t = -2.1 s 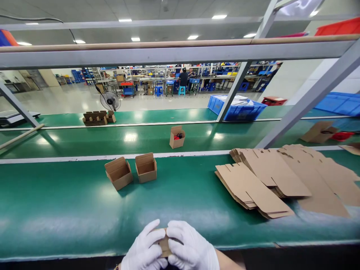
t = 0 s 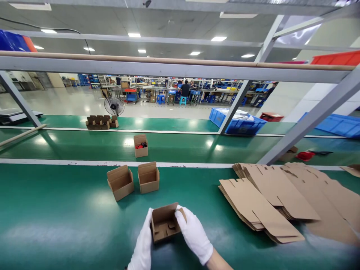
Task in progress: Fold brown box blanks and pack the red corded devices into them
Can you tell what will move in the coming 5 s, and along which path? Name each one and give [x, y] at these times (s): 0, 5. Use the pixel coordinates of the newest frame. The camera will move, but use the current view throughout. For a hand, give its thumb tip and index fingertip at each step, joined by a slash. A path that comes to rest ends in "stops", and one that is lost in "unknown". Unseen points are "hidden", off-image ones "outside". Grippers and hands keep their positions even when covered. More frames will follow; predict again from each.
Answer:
brown cardboard box: [166, 223] [138, 188]
right hand: [177, 210]/[171, 208] [187, 264]/[184, 229]

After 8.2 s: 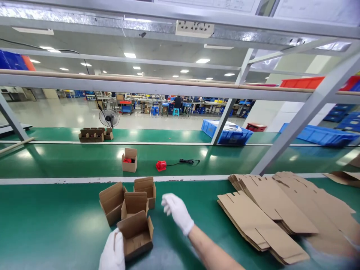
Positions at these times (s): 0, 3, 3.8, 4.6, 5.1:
brown cardboard box: [136, 235] [132, 237] [167, 250] [171, 254] [163, 248]
red corded device: [161, 166] outside [165, 259] [168, 254] [160, 252]
left hand: [117, 233]/[122, 231] [162, 265]/outside outside/[156, 262] [167, 259]/[165, 246] [159, 263]/[151, 241]
right hand: [163, 195]/[161, 198] outside outside/[162, 245] outside/[155, 257] outside

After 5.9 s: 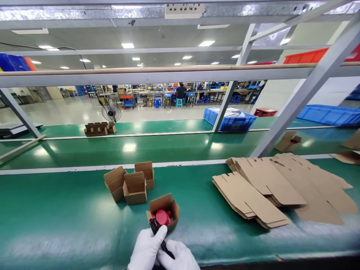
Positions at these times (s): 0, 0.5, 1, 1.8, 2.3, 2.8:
left hand: [166, 225]/[161, 241] [159, 241]/[160, 242] [168, 230]/[160, 217] [164, 228]/[160, 215] [165, 224]/[159, 213] [163, 225]/[159, 213]
right hand: [162, 250]/[161, 249] [166, 247]/[153, 239] [183, 217]/[173, 208] [174, 213]/[170, 212] [170, 229]/[159, 220] [161, 207]/[158, 212]

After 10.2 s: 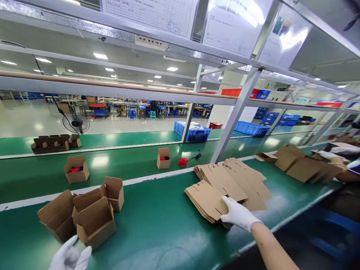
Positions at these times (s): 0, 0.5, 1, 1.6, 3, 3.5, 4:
brown cardboard box: [209, 199] [158, 251] outside outside outside outside [127, 252]
right hand: [225, 215]/[220, 201] outside/[173, 224] [145, 266]/[148, 248] outside/[150, 264] outside outside/[143, 265] [135, 269]/[127, 247]

